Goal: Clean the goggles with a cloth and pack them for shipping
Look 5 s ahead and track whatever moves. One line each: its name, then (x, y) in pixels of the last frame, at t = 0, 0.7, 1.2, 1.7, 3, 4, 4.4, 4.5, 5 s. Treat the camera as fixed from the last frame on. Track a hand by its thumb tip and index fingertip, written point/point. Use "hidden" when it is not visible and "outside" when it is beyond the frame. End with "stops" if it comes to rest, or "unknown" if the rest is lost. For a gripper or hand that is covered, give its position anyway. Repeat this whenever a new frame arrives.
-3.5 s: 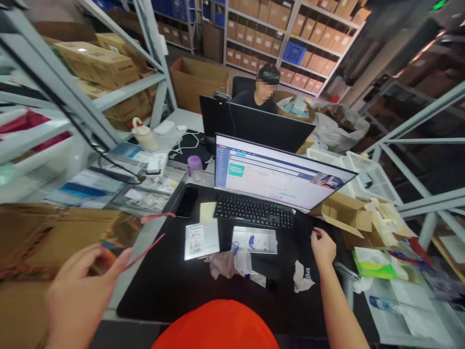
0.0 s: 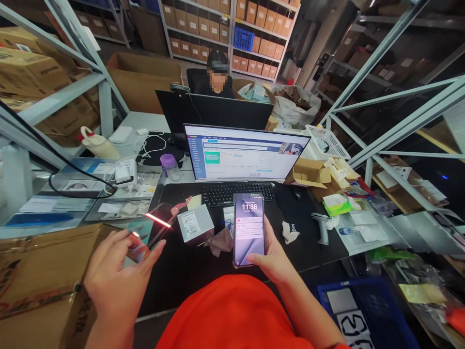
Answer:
mirrored goggles with pink arms: (149, 231) (147, 230) (143, 230) (139, 230) (137, 227) (141, 225) (133, 230) (130, 233) (130, 242)
black smartphone: (249, 230) (280, 231) (282, 245) (274, 239) (275, 279) (299, 249) (288, 269) (282, 271) (265, 262)
right hand: (251, 258)/(259, 211) (279, 248)/(271, 219) (270, 238)/(264, 237) (268, 240)/(262, 228) outside/(258, 252) (286, 277)/(277, 229) (287, 301)/(262, 244) (283, 300)/(259, 247) (264, 244)/(251, 247)

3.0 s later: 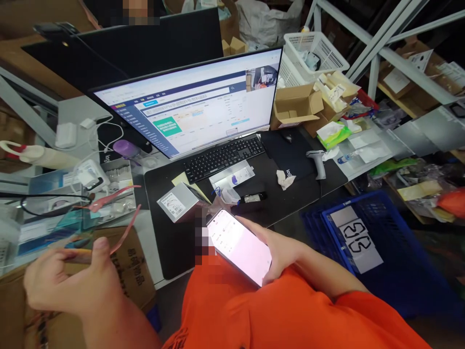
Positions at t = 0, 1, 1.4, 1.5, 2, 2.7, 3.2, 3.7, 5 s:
mirrored goggles with pink arms: (91, 235) (94, 232) (89, 238) (86, 242) (94, 249) (94, 247) (96, 244) (99, 247) (112, 248)
black smartphone: (238, 247) (246, 212) (235, 237) (230, 241) (228, 227) (224, 216) (227, 203) (224, 205) (181, 212)
left hand: (111, 238)/(78, 261) (106, 238)/(86, 257) (104, 243)/(87, 262) (104, 243)/(87, 264) (112, 245)/(92, 266) (114, 247)/(101, 268) (118, 245)/(103, 266) (120, 246)/(103, 267) (115, 259)/(98, 272)
right hand: (272, 301)/(232, 216) (257, 237)/(250, 188) (256, 261)/(232, 210) (252, 262)/(228, 214) (234, 209)/(225, 214) (233, 210)/(226, 199) (240, 239)/(229, 190) (228, 237)/(227, 192) (190, 232)/(180, 199)

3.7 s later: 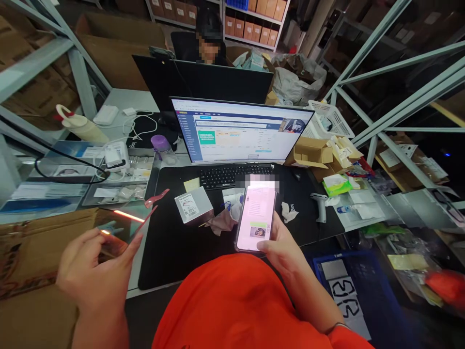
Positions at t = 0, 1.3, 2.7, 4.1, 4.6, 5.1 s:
mirrored goggles with pink arms: (124, 225) (135, 230) (121, 235) (111, 232) hidden hidden
black smartphone: (256, 217) (218, 212) (201, 218) (179, 217) (97, 240) (101, 235)
left hand: (141, 230)/(118, 247) (132, 242)/(115, 250) (130, 243)/(105, 251) (112, 242)/(94, 251) (115, 229)/(119, 226) unknown
right hand: (257, 247)/(257, 207) (223, 233)/(219, 201) (199, 223)/(199, 202) (193, 224)/(175, 215) (91, 271)/(99, 237) (92, 264)/(106, 230)

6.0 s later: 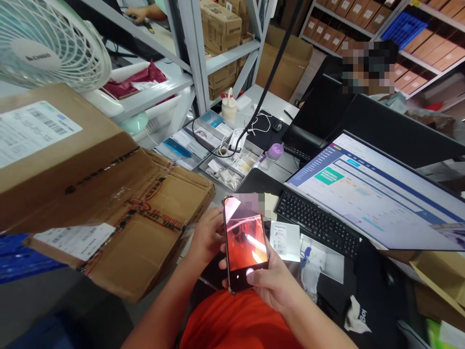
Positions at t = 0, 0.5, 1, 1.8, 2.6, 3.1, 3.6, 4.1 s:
right hand: (244, 282)/(241, 235) (243, 284)/(242, 234) (244, 284)/(243, 234) (244, 284)/(244, 235) (245, 288)/(241, 239) (243, 293)/(243, 239) (246, 293)/(244, 238) (248, 296)/(243, 237)

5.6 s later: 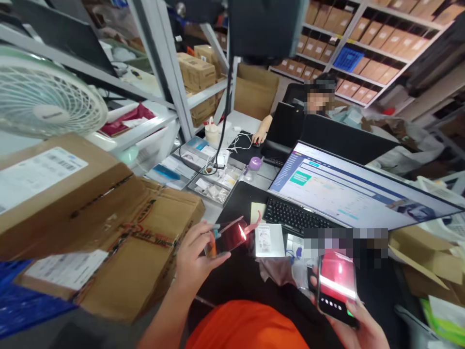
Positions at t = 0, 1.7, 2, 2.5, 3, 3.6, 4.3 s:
mirrored goggles with pink arms: (231, 237) (294, 247) (286, 256) (263, 260) (285, 240) (332, 285) (375, 326)
black smartphone: (337, 285) outside (275, 306) (221, 256) (237, 263) (270, 276) (270, 276)
left hand: (229, 248)/(213, 250) (294, 269)/(287, 276) (295, 277)/(277, 282) (267, 282)/(258, 279) (286, 260)/(276, 262) (346, 274)/(330, 277) (349, 327)/(336, 325)
right hand: (348, 298)/(335, 270) outside/(359, 335) (286, 329)/(275, 305) (215, 261)/(221, 255) unknown

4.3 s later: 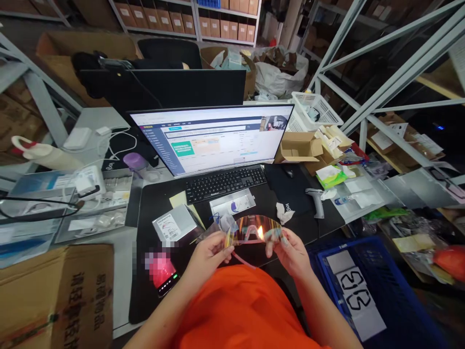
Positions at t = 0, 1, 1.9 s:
mirrored goggles with pink arms: (252, 231) (258, 223) (283, 237)
grey cleaning cloth: (207, 233) (208, 236) (237, 213)
left hand: (236, 247)/(233, 251) (228, 226)/(224, 227) (250, 235)/(246, 230)
right hand: (282, 237)/(269, 240) (277, 233)/(275, 230) (297, 251)/(294, 248)

